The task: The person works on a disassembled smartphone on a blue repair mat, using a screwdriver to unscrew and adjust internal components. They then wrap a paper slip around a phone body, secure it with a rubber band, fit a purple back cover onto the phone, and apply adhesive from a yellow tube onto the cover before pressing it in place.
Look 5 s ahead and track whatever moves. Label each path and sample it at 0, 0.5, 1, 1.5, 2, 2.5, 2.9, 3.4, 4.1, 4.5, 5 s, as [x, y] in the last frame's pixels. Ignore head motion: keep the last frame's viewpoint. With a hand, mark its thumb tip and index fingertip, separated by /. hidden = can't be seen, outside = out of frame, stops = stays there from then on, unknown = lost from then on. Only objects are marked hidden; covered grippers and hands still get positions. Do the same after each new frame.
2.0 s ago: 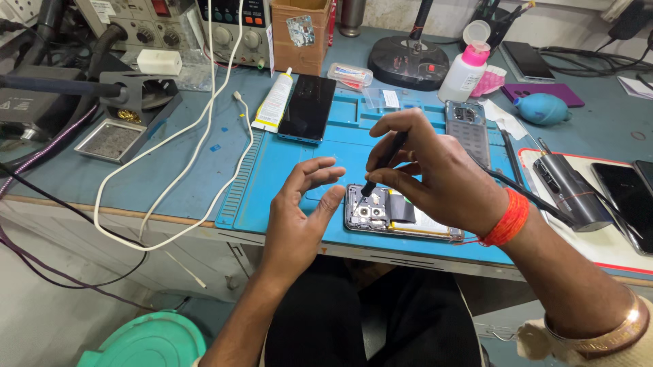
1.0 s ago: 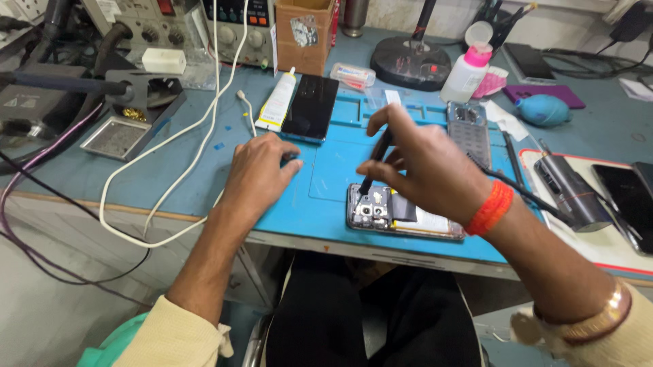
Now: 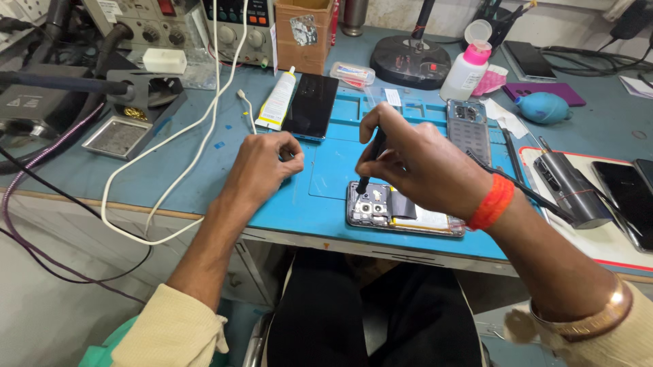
black precision screwdriver: [372, 160] [378, 142] [383, 147] [376, 167] [373, 168] [371, 170] [386, 154] [393, 150] [371, 174] [369, 172] [370, 167]
left hand: [301, 159]/[296, 154] [335, 199]/[338, 167] [347, 198]/[346, 164] [343, 219]/[347, 183] [340, 220]/[345, 184] [348, 223]/[346, 184] [346, 210]/[343, 181] [348, 207]/[339, 179] [343, 225]/[343, 196] [342, 222]/[342, 191] [290, 166]/[288, 150]
right hand: [361, 168]/[370, 139] [368, 143]/[387, 107] [375, 158]/[380, 112] [369, 181]/[371, 141] [366, 182]/[364, 144] [366, 183]/[361, 146] [385, 164]/[390, 122] [389, 162]/[394, 116] [369, 188]/[357, 150] [360, 185]/[360, 143] [358, 173]/[368, 143]

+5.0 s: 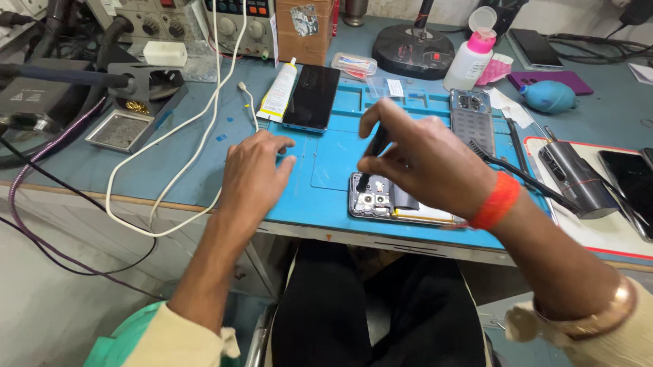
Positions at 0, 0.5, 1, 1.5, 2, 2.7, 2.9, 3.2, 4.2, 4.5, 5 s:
black precision screwdriver: [372, 158] [373, 159] [369, 162] [389, 145] [390, 157] [387, 167] stops
left hand: [293, 159]/[290, 143] [304, 153]/[299, 151] [343, 199]/[343, 159] [355, 202]/[355, 159] [364, 212]/[369, 170] [354, 216]/[360, 171] stops
right hand: [361, 165]/[370, 135] [361, 170]/[362, 140] [364, 174]/[359, 137] [382, 146]/[398, 109] [384, 170]/[388, 128] [380, 176]/[383, 141] [380, 179]/[384, 143] [380, 178]/[383, 139] [380, 179]/[385, 143] stops

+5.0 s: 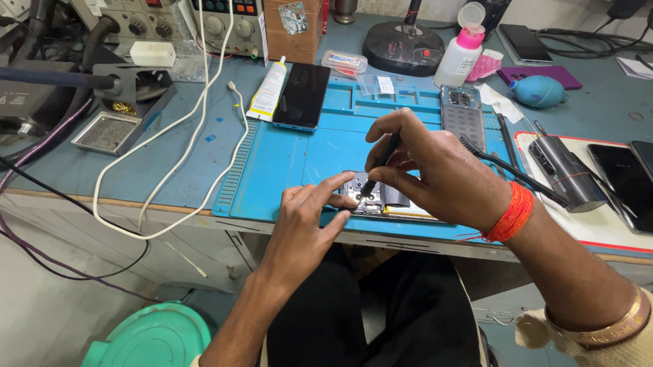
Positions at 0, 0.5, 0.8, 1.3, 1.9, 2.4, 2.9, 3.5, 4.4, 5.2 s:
black precision screwdriver: [380, 166] [371, 170] [365, 166] [366, 167] [364, 172] [367, 164] [369, 159] [369, 160] [381, 132] [388, 124]
left hand: [348, 214]/[354, 173] [348, 215]/[353, 171] [347, 215]/[352, 172] [349, 215]/[352, 172] [333, 201]/[340, 169] [295, 154]/[292, 146] [303, 156]/[302, 149] [306, 167]/[300, 161] [320, 171]/[315, 163] [343, 164]/[341, 138]
right hand: [374, 175]/[379, 139] [373, 180]/[362, 145] [357, 171]/[359, 133] [362, 177]/[355, 141] [359, 180]/[344, 148] [356, 178]/[348, 142] [349, 164]/[367, 129] [359, 170]/[368, 135] [374, 131]/[388, 95] [383, 121]/[405, 81]

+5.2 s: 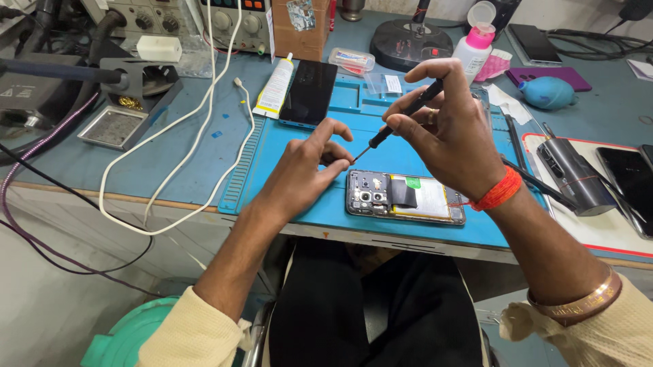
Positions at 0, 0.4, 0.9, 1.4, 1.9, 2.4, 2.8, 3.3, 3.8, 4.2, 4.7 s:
black precision screwdriver: [396, 123] [389, 126] [378, 130] [369, 136] [372, 129] [371, 131] [368, 130] [373, 130] [380, 125] [388, 124] [394, 121]
left hand: [349, 162]/[347, 136] [354, 171]/[350, 131] [336, 177]/[355, 125] [340, 177]/[349, 124] [307, 160]/[303, 154] [308, 163]/[303, 158] [306, 168]/[300, 162] [302, 177]/[298, 168] [340, 166]/[331, 163] [345, 175]/[342, 143] [356, 172]/[358, 143]
right hand: [391, 120]/[413, 80] [384, 124]/[403, 84] [372, 133]/[382, 92] [372, 143]/[359, 111] [360, 129]/[371, 90] [363, 129]/[384, 98] [360, 136]/[359, 105] [366, 133]/[379, 97] [378, 122]/[395, 88] [387, 120]/[407, 81] [394, 120]/[405, 81]

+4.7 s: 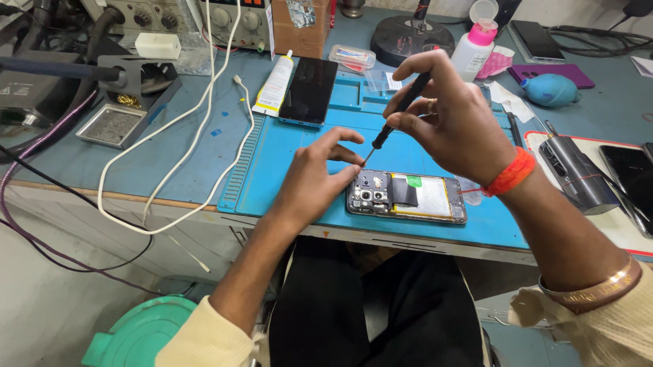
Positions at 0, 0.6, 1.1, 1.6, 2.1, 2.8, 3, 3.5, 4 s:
black precision screwdriver: [395, 119] [379, 129] [381, 125] [377, 126] [379, 127] [382, 120] [383, 119] [381, 139] [374, 142]
left hand: [357, 170]/[358, 142] [352, 170]/[363, 138] [301, 145]/[301, 131] [313, 138]/[309, 135] [340, 149]/[333, 146] [349, 171]/[349, 137] [349, 172]/[347, 141] [350, 187]/[360, 151] [345, 184]/[354, 154]
right hand: [395, 119]/[406, 79] [382, 135]/[370, 96] [379, 125]/[395, 93] [372, 128]/[373, 96] [372, 128]/[373, 100] [375, 113]/[393, 79] [379, 114]/[397, 80] [375, 140]/[384, 105] [372, 148]/[358, 113]

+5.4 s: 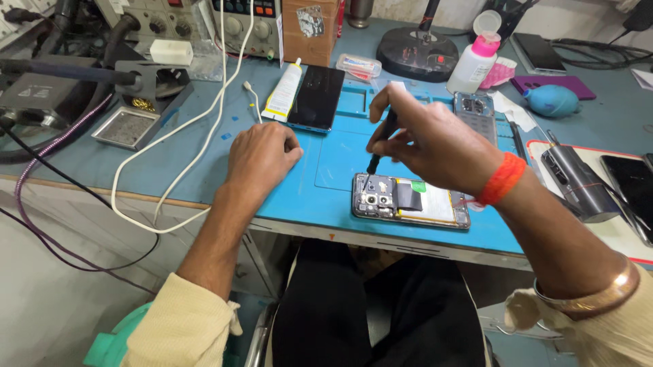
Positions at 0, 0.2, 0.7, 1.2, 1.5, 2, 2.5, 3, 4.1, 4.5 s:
black precision screwdriver: [381, 146] [382, 147] [397, 129] [404, 127] [408, 140] [404, 172] [403, 175] [422, 158] [427, 171] [419, 176]
left hand: [297, 153]/[293, 150] [300, 150]/[293, 149] [349, 180]/[349, 141] [354, 182]/[350, 148] [362, 189]/[363, 157] [370, 221]/[375, 179] [368, 221]/[376, 182] [375, 209]/[366, 174] [363, 201]/[357, 174] [364, 207]/[361, 176]
right hand: [377, 148]/[379, 117] [374, 145]/[381, 113] [392, 126]/[414, 90] [401, 125]/[425, 86] [409, 146]/[420, 104] [399, 180]/[407, 146] [399, 185]/[399, 152] [420, 166]/[431, 124] [417, 180]/[430, 138] [421, 186]/[415, 149]

